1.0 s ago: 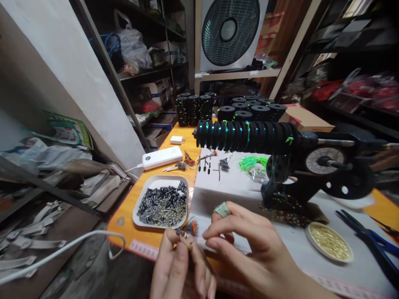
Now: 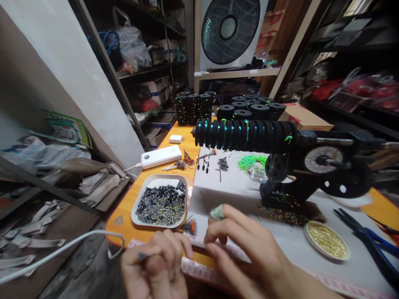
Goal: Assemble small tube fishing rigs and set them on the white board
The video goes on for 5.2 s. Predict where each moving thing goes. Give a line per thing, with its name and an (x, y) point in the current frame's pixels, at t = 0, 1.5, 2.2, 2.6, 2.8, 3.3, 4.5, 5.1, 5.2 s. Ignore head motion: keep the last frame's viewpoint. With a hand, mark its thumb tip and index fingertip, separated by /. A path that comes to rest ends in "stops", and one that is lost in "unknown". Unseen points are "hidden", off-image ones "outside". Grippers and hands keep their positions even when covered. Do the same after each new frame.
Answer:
bunch of orange beads on wire loops: (190, 226) (190, 226) (190, 226) (190, 226) (190, 226) (191, 222) (189, 228) (183, 234) (182, 234)
bunch of small dark tubes with white stem: (143, 257) hidden (179, 247) (171, 257) (168, 263) hidden (179, 241) (174, 244) (173, 244)
right hand: (218, 241)/(212, 252) (220, 173)/(216, 181) (209, 235)/(193, 222) (200, 265)/(188, 248) (194, 277)/(186, 265) (216, 247)/(211, 244) (217, 233)/(212, 238) (221, 231)/(213, 235) (223, 230)/(215, 234)

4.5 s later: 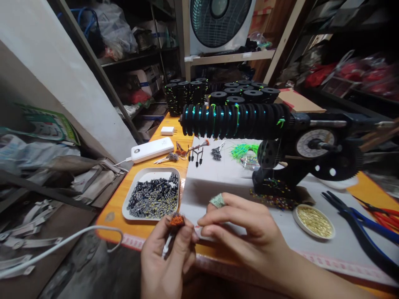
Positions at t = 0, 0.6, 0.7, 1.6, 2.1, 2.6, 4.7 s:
bunch of orange beads on wire loops: (177, 222) (170, 229) (168, 228) (175, 229) (147, 218) (190, 207) (190, 207)
bunch of small dark tubes with white stem: (168, 235) (162, 238) (162, 238) (173, 248) (137, 235) hidden hidden
left hand: (193, 222)/(191, 228) (187, 227)/(187, 234) (186, 227)/(186, 234) (196, 227)/(193, 231) (163, 217)/(160, 218) unknown
right hand: (207, 224)/(202, 229) (211, 222)/(202, 227) (213, 221)/(205, 225) (209, 231)/(204, 239) (218, 217)/(213, 223) (208, 215)/(205, 221) (212, 230)/(205, 242)

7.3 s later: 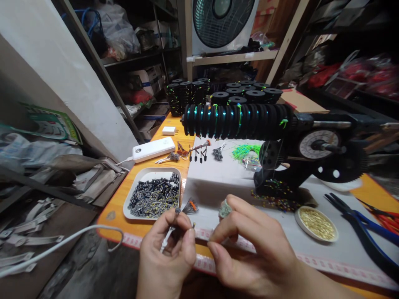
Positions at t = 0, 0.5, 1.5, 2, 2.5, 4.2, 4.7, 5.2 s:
bunch of small dark tubes with white stem: (177, 212) (177, 212) (178, 211) (179, 212) (178, 211) hidden (196, 220) (173, 225)
right hand: (217, 236)/(221, 250) (216, 235)/(221, 252) (217, 234)/(220, 248) (217, 234)/(221, 248) (216, 234)/(221, 247) (196, 248)/(190, 248) (204, 218)/(197, 226) (200, 237)/(200, 231)

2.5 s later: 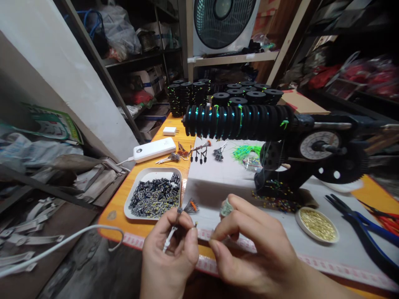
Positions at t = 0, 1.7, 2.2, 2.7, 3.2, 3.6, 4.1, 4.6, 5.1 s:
bunch of small dark tubes with white stem: (180, 211) hidden (197, 220) (174, 224) (167, 224) (188, 226) (181, 227) (187, 230) hidden
right hand: (217, 234)/(222, 247) (198, 248)/(191, 248) (205, 218)/(198, 226) (202, 237)/(201, 231) (199, 241)/(199, 236) (205, 233)/(193, 237) (204, 232)/(193, 233) (207, 232)/(200, 242) (223, 217)/(219, 229)

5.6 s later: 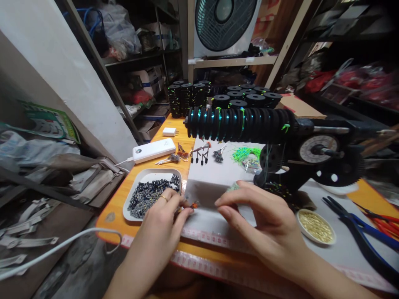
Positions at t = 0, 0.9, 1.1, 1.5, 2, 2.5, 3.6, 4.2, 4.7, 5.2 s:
bunch of orange beads on wire loops: (192, 205) (188, 222) (179, 226) (170, 229) (185, 230) (174, 230) (168, 236) (182, 253) (119, 223) (191, 203)
bunch of small dark tubes with white stem: hidden (178, 217) (172, 221) (164, 225) (177, 224) (169, 224) (164, 228) (174, 245) (111, 219) (148, 221)
left hand: (188, 206)/(189, 213) (200, 224)/(195, 222) (193, 227)/(190, 230) (185, 228)/(183, 232) (198, 227)/(193, 233) (188, 224)/(191, 235) (182, 228)/(180, 238) (191, 237)/(192, 250) (149, 214)/(147, 216) unknown
right hand: (220, 208)/(218, 213) (209, 231)/(208, 238) (211, 231)/(207, 237) (220, 228)/(209, 237) (213, 229)/(209, 238) (215, 231)/(211, 242) (216, 234)/(206, 248) (210, 240)/(202, 246) (223, 215)/(216, 223) (213, 222)/(204, 228)

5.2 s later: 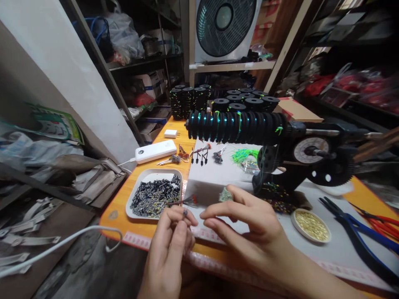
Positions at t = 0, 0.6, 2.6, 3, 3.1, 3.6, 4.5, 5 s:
bunch of small dark tubes with white stem: (151, 216) (190, 218) hidden hidden (161, 230) (196, 224) (175, 231) (180, 229)
right hand: (211, 217)/(203, 223) (211, 222)/(204, 230) (193, 295)/(179, 281) (221, 216)/(211, 222) (218, 221)/(211, 230) (207, 220)/(199, 228) (204, 230)/(196, 236) (209, 231)/(202, 240)

